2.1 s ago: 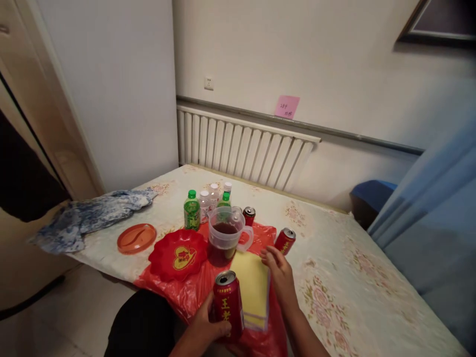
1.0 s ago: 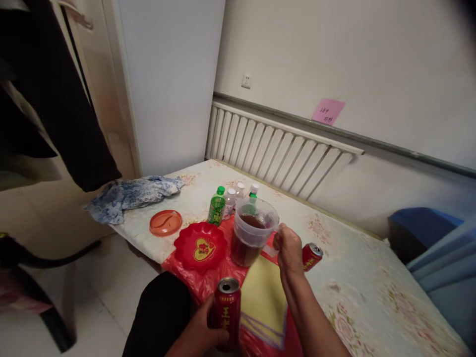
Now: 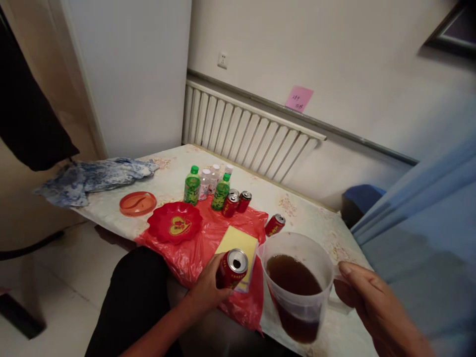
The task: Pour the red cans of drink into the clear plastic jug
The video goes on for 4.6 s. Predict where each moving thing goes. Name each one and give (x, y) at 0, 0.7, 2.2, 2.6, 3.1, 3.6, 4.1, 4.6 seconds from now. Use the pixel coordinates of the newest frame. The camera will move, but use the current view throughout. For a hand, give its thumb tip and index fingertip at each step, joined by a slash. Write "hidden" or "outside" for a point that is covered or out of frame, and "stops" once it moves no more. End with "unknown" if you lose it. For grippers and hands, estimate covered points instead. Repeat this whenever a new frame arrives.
clear plastic jug: (297, 288) (300, 304) (290, 302) (289, 302) (289, 302) (288, 303) stops
red can with yellow lettering: (232, 270) (238, 278) (235, 279) stops
left hand: (227, 290)/(230, 254) (230, 299)/(237, 263) (227, 302)/(234, 264) stops
right hand: (337, 262)/(351, 293) (338, 276)/(360, 306) (320, 272)/(348, 300) (319, 272)/(346, 298) (319, 273)/(348, 298) (317, 272)/(346, 298) (316, 271)/(346, 297) (311, 273)/(344, 296)

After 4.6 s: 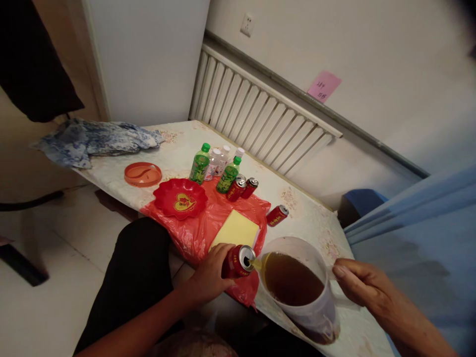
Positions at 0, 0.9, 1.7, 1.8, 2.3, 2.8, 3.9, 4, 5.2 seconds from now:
clear plastic jug: (299, 288) (290, 283) (278, 261) (276, 252) (245, 198) (227, 194) stops
red can with yellow lettering: (239, 261) (239, 262) (228, 261) (226, 262) (218, 260) (213, 256) (253, 244) (258, 245) (284, 259)
left hand: (229, 279)/(238, 248) (229, 279)/(238, 247) (221, 280)/(228, 247) (220, 281)/(227, 249) (212, 280)/(217, 246) (210, 275)/(212, 241) (257, 263)/(254, 233) (259, 263)/(259, 235) (283, 265)/(281, 245)
right hand: (327, 265)/(355, 289) (322, 265)/(344, 289) (316, 249)/(325, 272) (314, 241)/(320, 264) (274, 195)/(274, 209) (251, 190)/(252, 201) (257, 261)/(263, 242) (259, 263)/(266, 243) (280, 266)/(292, 251)

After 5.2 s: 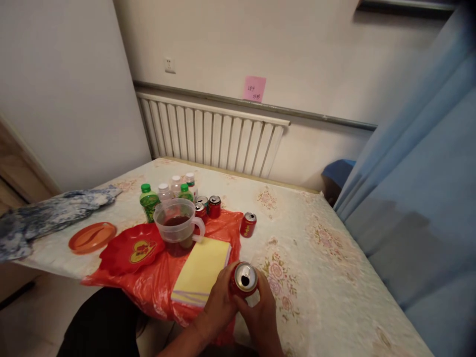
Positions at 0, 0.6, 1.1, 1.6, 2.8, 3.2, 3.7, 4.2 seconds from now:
red can with yellow lettering: (243, 282) (257, 290) (262, 294) (262, 291) (261, 285) (261, 283) (265, 268) (266, 239)
left hand: (244, 289)/(240, 265) (214, 279)/(217, 264) (210, 275)/(212, 257) (213, 261)/(215, 247) stops
right hand: (239, 293)/(249, 269) (251, 299)/(262, 282) (257, 300)/(268, 285) (259, 297)/(268, 284) (256, 298)/(263, 283) (255, 295)/(262, 285) (257, 279)/(264, 274) (259, 246)/(266, 240)

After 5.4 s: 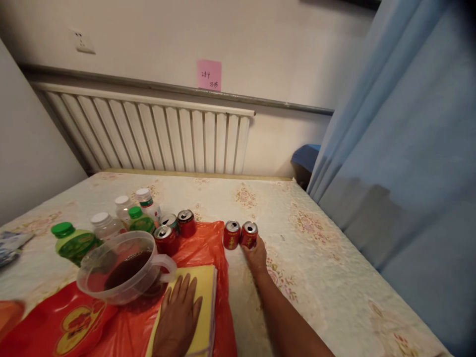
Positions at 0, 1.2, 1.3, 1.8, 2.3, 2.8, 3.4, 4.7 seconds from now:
red can with black rim: (187, 223) (187, 223) (187, 223) (187, 223) (187, 223) (187, 223) (188, 227) (176, 345)
left hand: (198, 299)/(196, 281) (197, 299)/(196, 280) (197, 298)/(196, 280) (196, 299)/(196, 281) (195, 301)/(195, 282) (190, 302)/(194, 283) (190, 303)/(194, 284) outside/(175, 319)
right hand: (244, 245)/(251, 234) (244, 246)/(253, 231) (244, 247)/(254, 233) (250, 260)/(258, 247) (242, 271)/(241, 264) (186, 234)/(196, 216) (183, 227)/(189, 214) outside/(170, 317)

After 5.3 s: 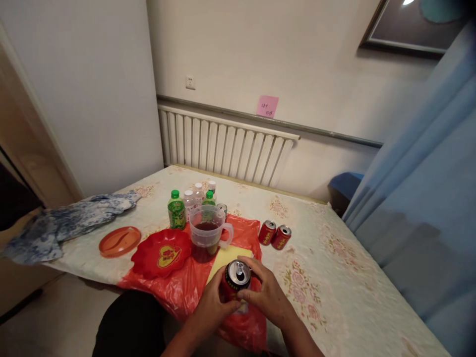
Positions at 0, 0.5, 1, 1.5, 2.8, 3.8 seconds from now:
clear plastic jug: (207, 232) (207, 232) (207, 232) (207, 232) (241, 239) (304, 304)
red can with black rim: (235, 282) (234, 284) (225, 284) (212, 286) (204, 291) (237, 288)
left hand: (239, 301)/(235, 265) (241, 303)/(236, 266) (226, 306)/(227, 268) (208, 307)/(208, 269) (200, 314)/(200, 275) (237, 311)/(234, 271)
right hand: (240, 293)/(237, 259) (237, 295)/(234, 268) (231, 283)/(231, 253) unknown

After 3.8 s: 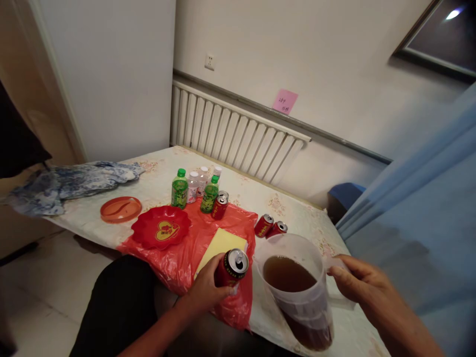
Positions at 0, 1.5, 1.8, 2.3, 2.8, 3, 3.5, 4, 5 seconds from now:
clear plastic jug: (297, 290) (291, 294) (290, 294) (290, 294) (290, 294) (289, 294) (288, 294) (287, 294) (284, 293)
right hand: (328, 266)/(340, 284) (318, 267)/(323, 284) (317, 267)/(322, 285) (315, 267)/(323, 286) (314, 266)/(326, 287) (313, 268)/(326, 289) (310, 269)/(323, 288) (308, 270)/(322, 290) (305, 270)/(322, 290)

